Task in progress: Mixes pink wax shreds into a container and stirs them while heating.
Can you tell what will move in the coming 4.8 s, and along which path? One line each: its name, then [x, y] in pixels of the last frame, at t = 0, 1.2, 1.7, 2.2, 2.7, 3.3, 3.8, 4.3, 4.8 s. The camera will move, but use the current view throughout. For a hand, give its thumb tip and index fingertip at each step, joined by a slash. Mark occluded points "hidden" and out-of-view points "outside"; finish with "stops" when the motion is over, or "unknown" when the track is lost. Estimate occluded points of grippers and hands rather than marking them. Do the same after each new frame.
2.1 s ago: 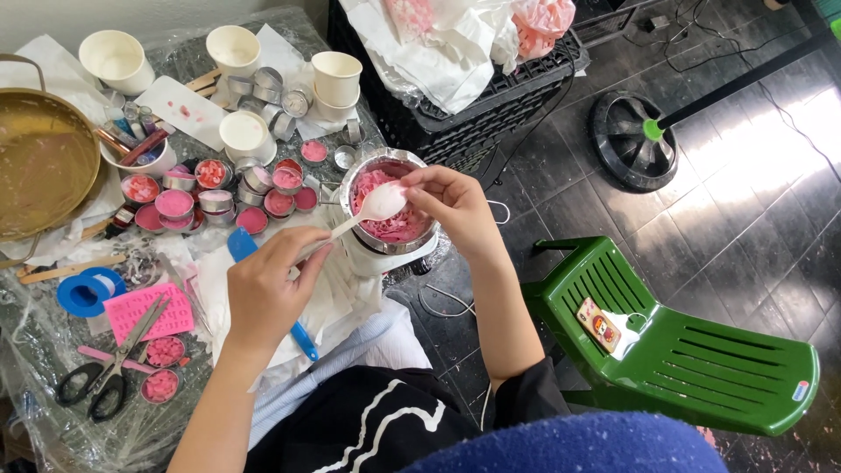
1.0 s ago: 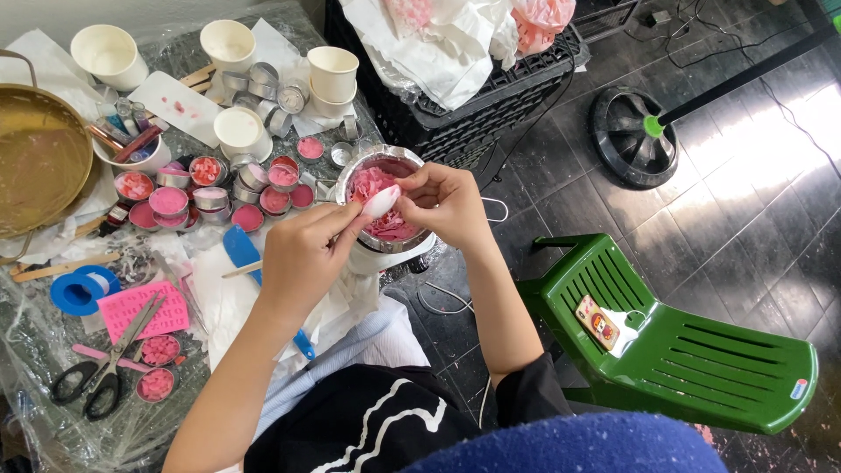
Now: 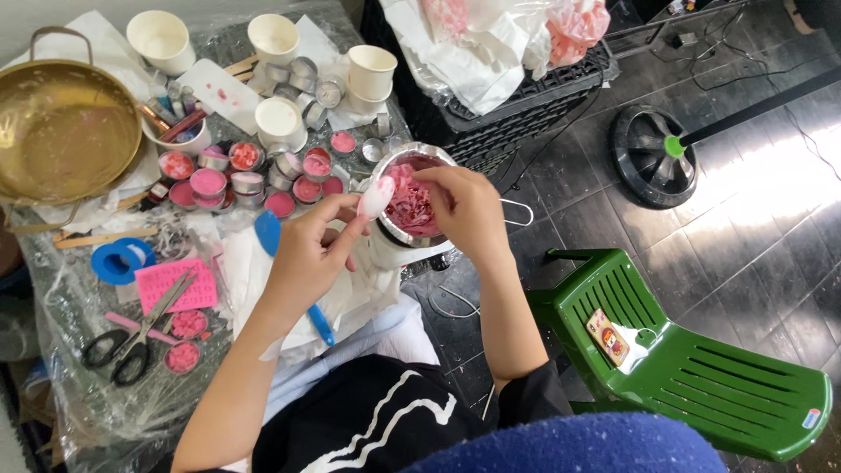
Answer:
white plastic spoon: [372, 204] [259, 217] [407, 192] [422, 196] [419, 197] stops
small metal scraper blade: hidden [311, 212] [422, 196] [432, 199] [434, 193] [432, 199] stops
left hand: [365, 223]/[366, 211] [266, 238]/[263, 214] [413, 205]/[417, 182] [426, 201]/[419, 182] [430, 198]/[419, 184] [432, 204]/[432, 187] [434, 204]/[423, 204] [435, 201]/[438, 172] [432, 203]/[435, 181]
right hand: [434, 189]/[419, 177] [317, 219]/[322, 205] [438, 203]/[436, 193] [438, 208]/[444, 210] [439, 203]/[443, 205] [441, 208]/[450, 208] [439, 205]/[448, 211] [441, 206]/[449, 208] [435, 210]/[452, 215]

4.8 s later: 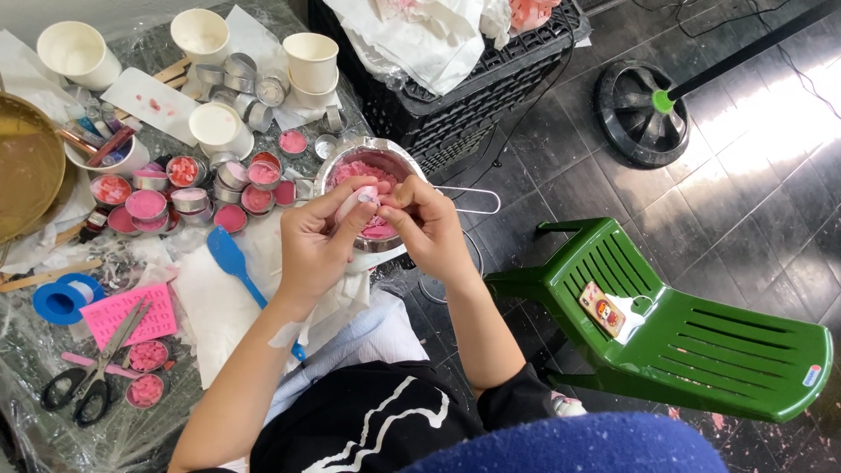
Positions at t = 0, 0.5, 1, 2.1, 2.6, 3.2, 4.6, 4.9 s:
white plastic spoon: [352, 205] [353, 205] [350, 205] [356, 202] [356, 200] [361, 207] [338, 195] [334, 214]
small metal scraper blade: [373, 200] [376, 196] [374, 194] [385, 185] [400, 175] [399, 174] [406, 174] [390, 172]
left hand: [371, 206]/[373, 181] [370, 208]/[372, 183] [370, 202]/[371, 180] [370, 201]/[376, 179] [378, 206]/[374, 173] [373, 216]/[379, 180] [346, 199]/[362, 166] [327, 187]/[360, 213]
right hand: [382, 210]/[399, 213] [386, 204]/[400, 205] [384, 205]/[399, 209] [393, 195]/[396, 195] [386, 189]/[382, 184] [395, 193]/[386, 196] [385, 184]/[391, 177] [386, 180]/[389, 167]

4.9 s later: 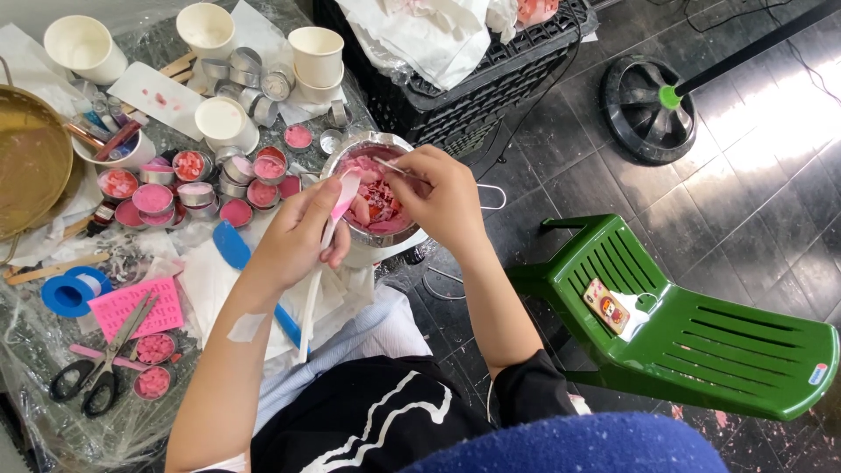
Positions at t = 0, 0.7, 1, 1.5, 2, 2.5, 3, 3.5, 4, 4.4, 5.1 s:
white plastic spoon: [338, 210] [361, 209] [364, 205] [367, 199] [367, 195] [367, 197] [368, 193] [366, 189] [369, 192] [371, 187] [373, 194]
small metal scraper blade: [394, 168] [393, 207] [402, 207] [393, 215] [390, 215] [398, 215] [392, 216] [397, 215] [397, 208] [404, 209] [399, 179]
left hand: [330, 183]/[363, 209] [363, 191]/[386, 185] [368, 191]/[389, 187] [374, 193]/[383, 177] [369, 191]/[379, 176] [372, 199]/[371, 179] [374, 193]/[370, 177] [361, 183]/[377, 188] [367, 189]/[376, 167] [362, 187]/[383, 173] [368, 186]/[375, 168]
right hand: [390, 176]/[393, 164] [381, 179]/[389, 170] [379, 183]/[390, 170] [380, 186]/[388, 178] [381, 192]/[388, 177] [392, 197]/[385, 178] [390, 192]/[385, 180] [377, 182]/[385, 174] [382, 181]/[390, 172] [378, 184]/[388, 171] [383, 188]/[383, 174]

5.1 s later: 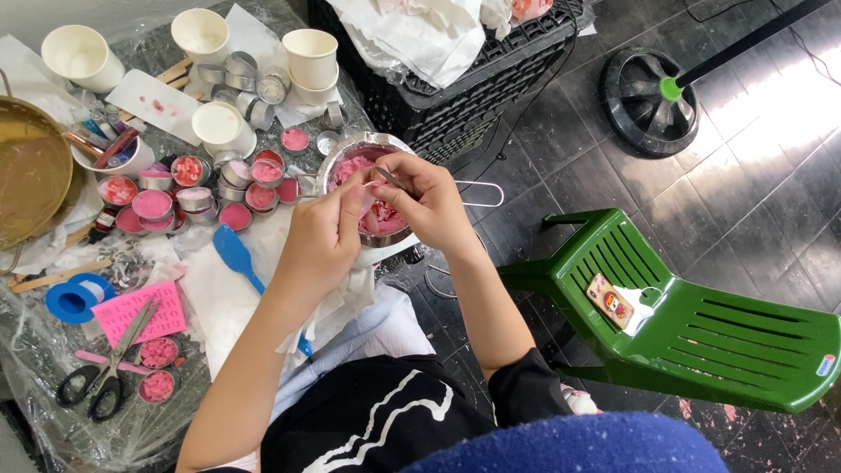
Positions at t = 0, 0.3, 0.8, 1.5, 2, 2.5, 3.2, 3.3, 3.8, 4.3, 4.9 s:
white plastic spoon: [367, 196] [361, 207] [315, 193] [309, 216] [319, 220] [328, 219] [332, 231] [330, 232] [330, 222] [329, 221] [327, 203]
small metal scraper blade: [393, 180] [394, 173] [401, 175] [397, 176] [393, 169] [367, 215] [373, 221] [375, 220] [375, 199] [380, 195] [371, 196]
left hand: [360, 188]/[367, 170] [356, 189]/[376, 209] [330, 190]/[333, 172] [326, 213]/[320, 201] [337, 215]/[334, 201] [351, 222]/[353, 199] [365, 232]/[357, 216] [365, 232]/[358, 217] [363, 216]/[355, 206] [366, 218]/[357, 209] [363, 208]/[346, 205]
right hand: [377, 190]/[376, 176] [373, 197]/[374, 163] [394, 183]/[406, 173] [387, 184]/[394, 175] [397, 177]/[385, 158] [369, 220]/[379, 220] [383, 222]/[395, 217] [385, 219]/[397, 216] [384, 201]/[383, 205] [387, 201]/[381, 190] [382, 203]/[374, 208]

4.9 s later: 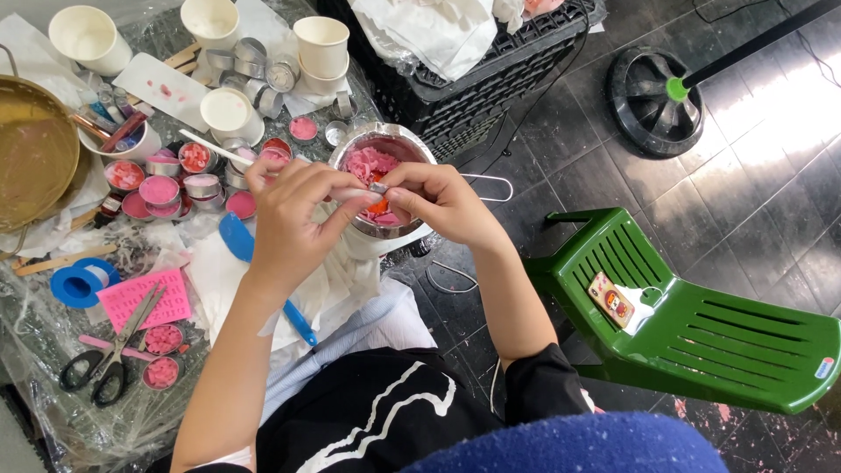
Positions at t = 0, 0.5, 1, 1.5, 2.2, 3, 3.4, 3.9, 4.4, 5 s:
white plastic spoon: [338, 193] [339, 195] [339, 196] [336, 201] [342, 205] [346, 212] [326, 186] [334, 210] [358, 210] [358, 208]
small metal scraper blade: [381, 188] [379, 188] [385, 193] [381, 196] [389, 202] [379, 194] [391, 158] [398, 165] [388, 191] [387, 210]
left hand: [374, 199]/[357, 196] [374, 199]/[356, 195] [374, 199]/[359, 196] [371, 205]/[360, 202] [374, 225]/[359, 204] [369, 226]/[361, 221] [323, 182]/[337, 167] [318, 190]/[354, 172] [352, 202]/[370, 169] [358, 211]/[369, 172]
right hand: [391, 195]/[383, 200] [387, 195]/[374, 198] [396, 200]/[379, 193] [391, 201]/[374, 192] [392, 213]/[384, 216] [381, 220]/[369, 223] [377, 180]/[378, 179] [388, 177]/[391, 163] [379, 185]/[379, 169] [374, 196]/[379, 170]

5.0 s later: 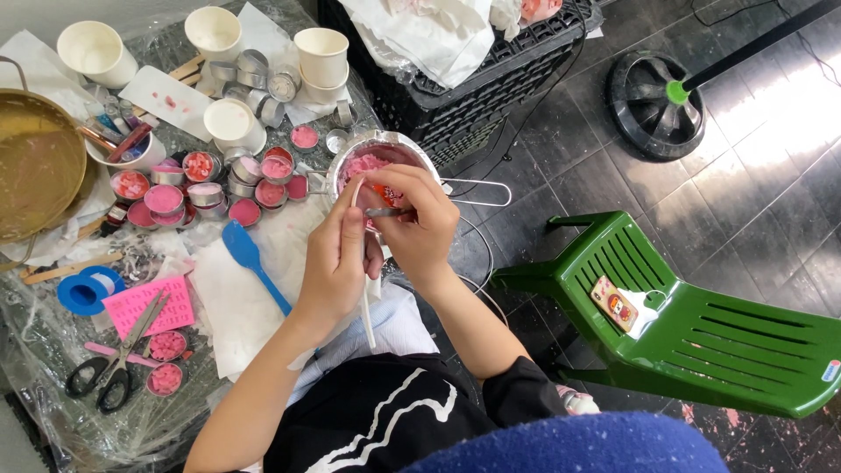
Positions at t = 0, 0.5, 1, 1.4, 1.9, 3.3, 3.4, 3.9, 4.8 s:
white plastic spoon: [357, 210] [356, 210] [344, 217] [334, 208] [349, 212] [364, 209] [363, 207] [362, 205] [364, 197]
small metal scraper blade: [386, 212] [379, 215] [406, 201] [395, 185] [381, 205] [384, 196] [383, 193] [380, 195] [379, 186]
left hand: [357, 213]/[368, 175] [358, 211]/[365, 177] [332, 198]/[357, 179] [330, 189]/[349, 173] [372, 216]/[367, 182] [386, 205]/[368, 200] [386, 205]/[368, 198] [385, 207]/[367, 212] [382, 202]/[374, 198]
right hand: [373, 198]/[377, 172] [365, 190]/[374, 175] [384, 183]/[384, 168] [390, 201]/[388, 176] [392, 208]/[398, 202] [397, 194]/[402, 193] [395, 192]/[402, 190] [393, 194]/[397, 187] [389, 184]/[392, 177]

